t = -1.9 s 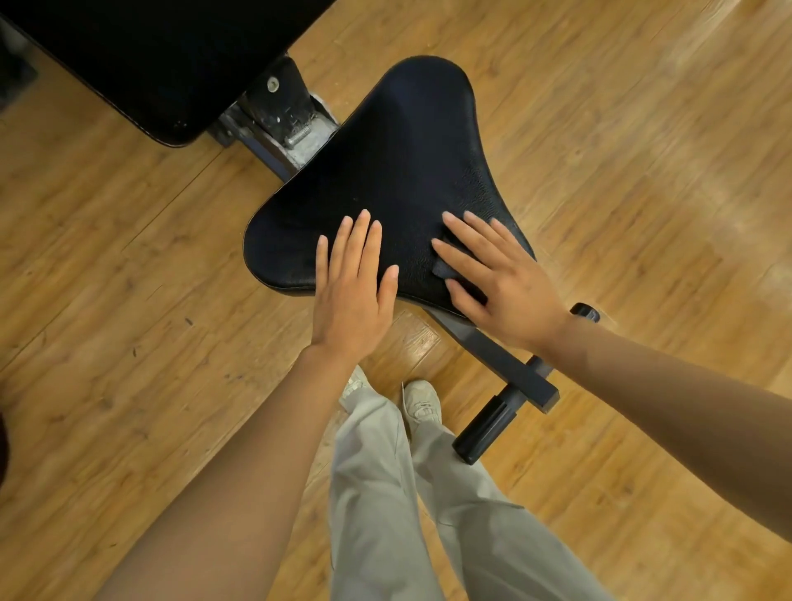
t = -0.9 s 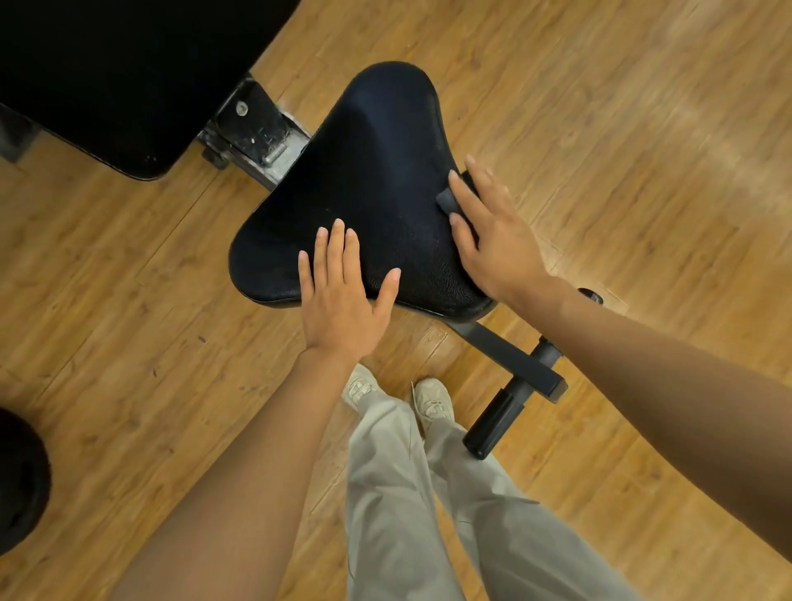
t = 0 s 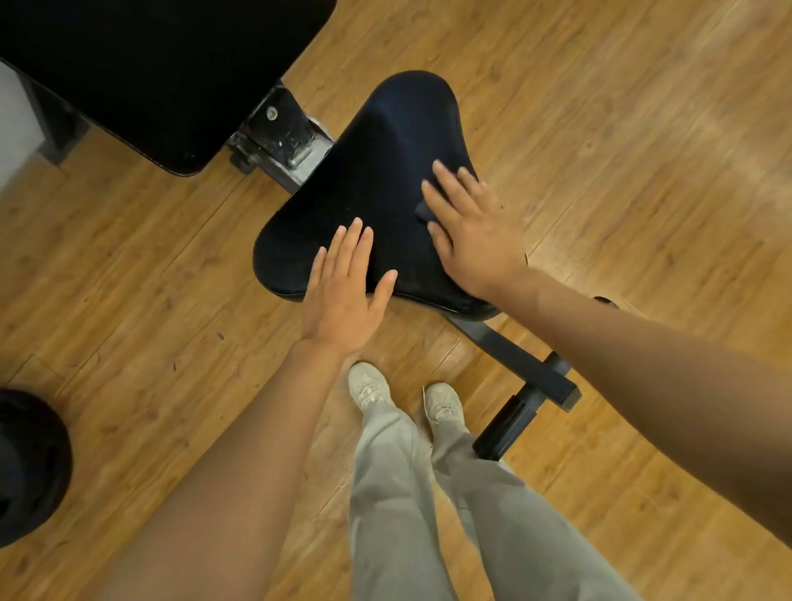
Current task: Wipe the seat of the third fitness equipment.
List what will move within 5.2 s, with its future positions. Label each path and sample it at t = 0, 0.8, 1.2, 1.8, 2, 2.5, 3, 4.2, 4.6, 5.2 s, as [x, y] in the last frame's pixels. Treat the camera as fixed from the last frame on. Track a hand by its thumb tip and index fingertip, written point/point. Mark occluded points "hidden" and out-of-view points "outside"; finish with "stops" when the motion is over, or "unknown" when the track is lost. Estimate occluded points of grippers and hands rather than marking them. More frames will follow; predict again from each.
small dark grey cleaning sponge: [441, 206] [385, 299] [356, 299] [294, 288] [286, 284] [374, 287] [334, 288] [418, 296] [401, 292] [395, 285]
left hand: [387, 268]/[361, 223] [313, 311]/[306, 267] [287, 310]/[277, 268] [286, 298]/[265, 263] [285, 291]/[263, 260] [280, 293]/[263, 262] [292, 291]/[279, 266] [313, 288]/[302, 272] [311, 289]/[298, 273] [323, 295]/[307, 271]
right hand: [432, 219]/[431, 182] [375, 313]/[373, 285] [347, 309]/[342, 281] [290, 295]/[280, 279] [281, 286]/[263, 281] [384, 282]/[359, 288] [341, 281]/[307, 289] [417, 285]/[389, 288] [413, 287]/[375, 290] [391, 287]/[366, 283]

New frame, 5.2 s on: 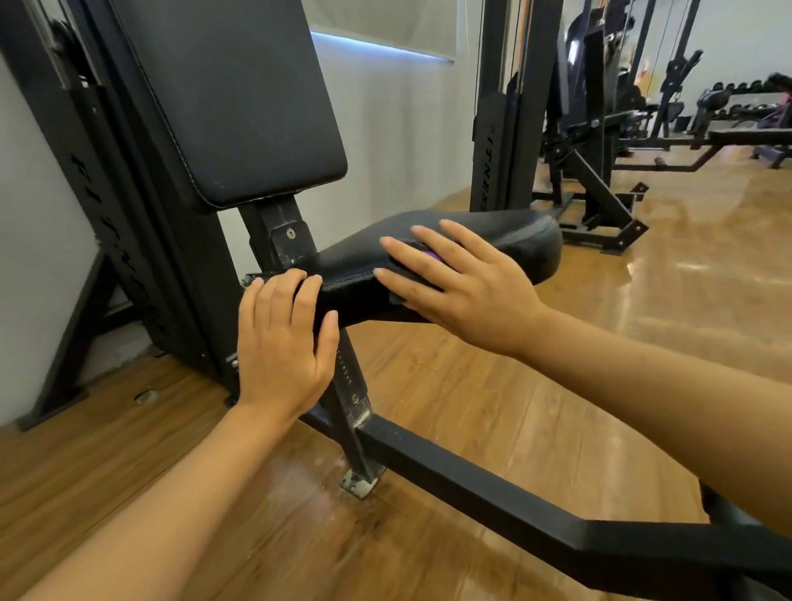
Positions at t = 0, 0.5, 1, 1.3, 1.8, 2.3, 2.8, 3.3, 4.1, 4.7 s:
small dark grey cleaning sponge: [418, 269] [545, 259] [514, 253] [542, 255] [532, 229] outside outside outside [582, 163] [534, 243]
left hand: [327, 306]/[311, 273] [451, 278]/[440, 239] [464, 276]/[454, 230] [462, 277]/[457, 233] [462, 254]/[447, 244] outside unknown
right hand: [414, 291]/[383, 258] [539, 276]/[516, 247] [496, 277]/[479, 242] [526, 271]/[514, 238] [526, 231]/[502, 225] outside unknown

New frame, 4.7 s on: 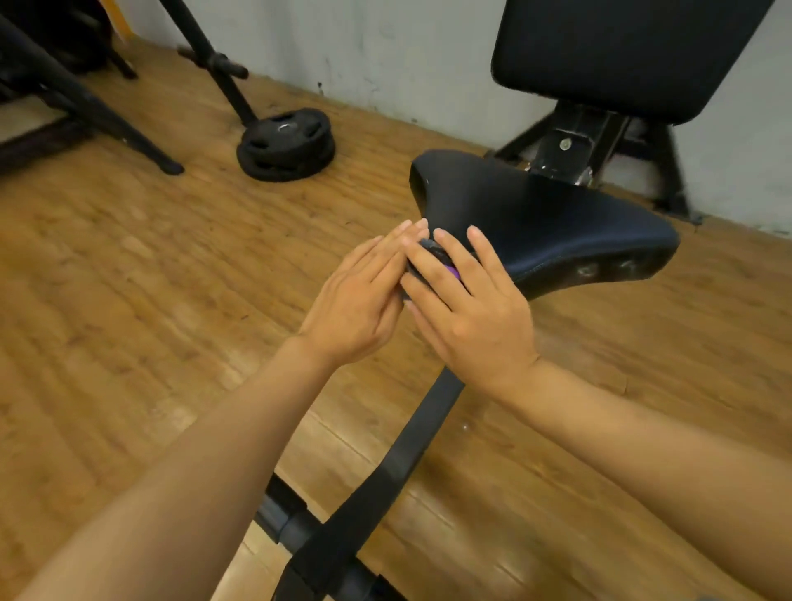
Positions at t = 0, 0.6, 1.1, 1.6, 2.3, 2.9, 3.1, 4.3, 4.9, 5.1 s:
small dark grey cleaning sponge: [433, 266] [461, 302] [551, 270] [538, 276] [567, 265] [586, 253] [600, 260] [652, 262] [579, 255] [570, 249]
left hand: [399, 274]/[418, 229] [424, 296]/[420, 241] [483, 293]/[470, 245] [488, 294]/[460, 249] [516, 277]/[484, 246] [557, 270]/[536, 236] [553, 274]/[533, 233] [565, 267]/[539, 229] [561, 275]/[540, 236] [542, 286]/[522, 245]
right hand: [418, 279]/[412, 261] [450, 320]/[431, 296] [540, 277]/[548, 252] [525, 278]/[528, 272] [559, 267]/[559, 254] [561, 268]/[574, 238] [588, 262]/[593, 249] [629, 268]/[653, 254] [574, 260]/[567, 223] [563, 259]/[556, 220]

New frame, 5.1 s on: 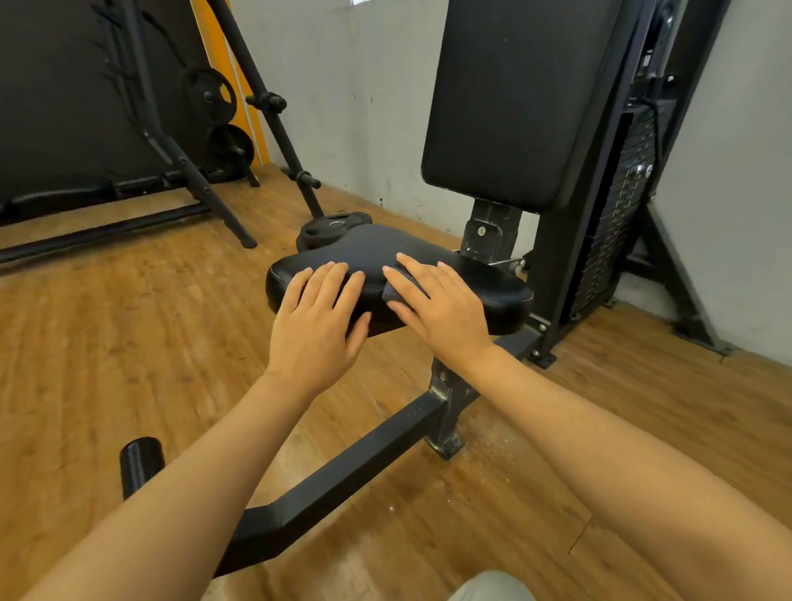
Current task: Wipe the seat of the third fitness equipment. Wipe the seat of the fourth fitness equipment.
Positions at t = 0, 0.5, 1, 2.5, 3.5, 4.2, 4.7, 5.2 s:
small dark grey cleaning sponge: [403, 288] [400, 293] [371, 131] hidden hidden hidden hidden hidden
left hand: [364, 309]/[352, 273] [345, 295]/[342, 276] [297, 169]/[309, 153] unknown
right hand: [393, 293]/[393, 261] [384, 298]/[387, 274] [328, 102]/[367, 150] unknown

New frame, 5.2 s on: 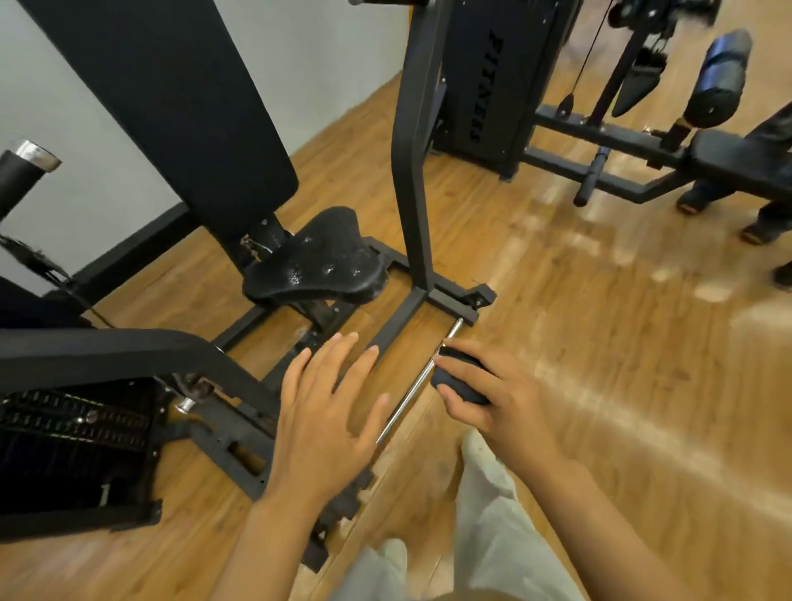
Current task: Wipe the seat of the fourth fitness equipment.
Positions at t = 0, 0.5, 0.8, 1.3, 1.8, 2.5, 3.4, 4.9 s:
small dark grey cleaning sponge: [463, 375] [456, 236] [413, 227] [330, 219] [290, 234] [244, 274] [262, 278] [280, 274]
left hand: [379, 391]/[368, 348] [415, 279]/[393, 254] [380, 262]/[358, 245] [293, 253]/[273, 243] [285, 265]/[265, 266] [287, 281]/[266, 284] [289, 281]/[253, 298] [290, 280]/[248, 281]
right hand: [440, 379]/[436, 356] [444, 242]/[431, 235] [405, 236]/[392, 232] [321, 222]/[312, 222] [278, 237]/[278, 246] [242, 278]/[238, 281] [273, 283]/[258, 290] [287, 279]/[273, 284]

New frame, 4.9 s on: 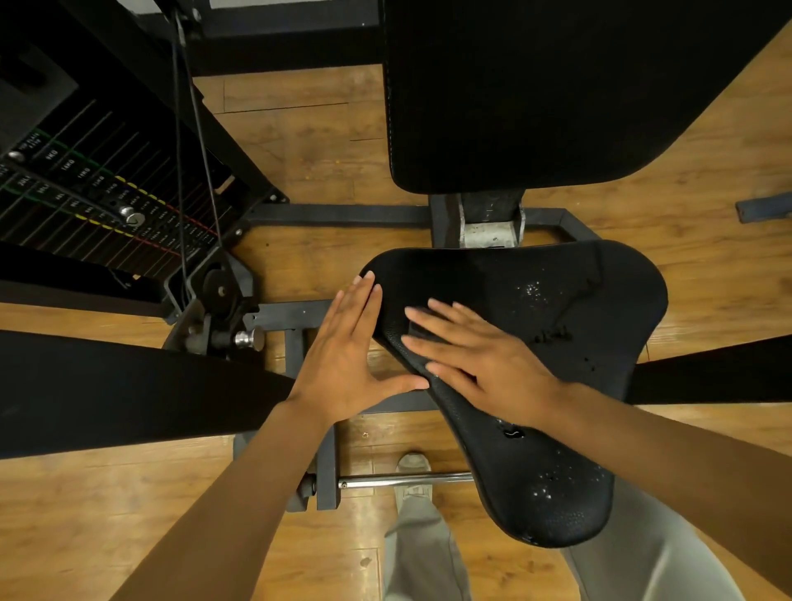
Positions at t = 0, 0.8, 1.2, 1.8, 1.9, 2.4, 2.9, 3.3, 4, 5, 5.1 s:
small dark grey cleaning sponge: [429, 333] [485, 329] [492, 249] [510, 245] [509, 244] [533, 290] [578, 308] [578, 292] [593, 279] [634, 280] [619, 313]
left hand: [428, 375]/[378, 283] [442, 338]/[414, 283] [459, 331]/[433, 283] [462, 333]/[455, 285] [461, 331]/[452, 284] [471, 329]/[454, 286] [486, 324]/[461, 277] [483, 323]/[459, 280] [486, 322]/[461, 277] [491, 332]/[464, 276] [489, 333]/[463, 276]
right hand: [427, 361]/[404, 333] [492, 349]/[462, 326] [492, 264]/[482, 235] [517, 253]/[505, 224] [515, 253]/[502, 224] [538, 306]/[517, 279] [577, 332]/[568, 295] [577, 303]/[563, 274] [596, 300]/[583, 263] [624, 290]/[634, 258] [611, 330]/[613, 294]

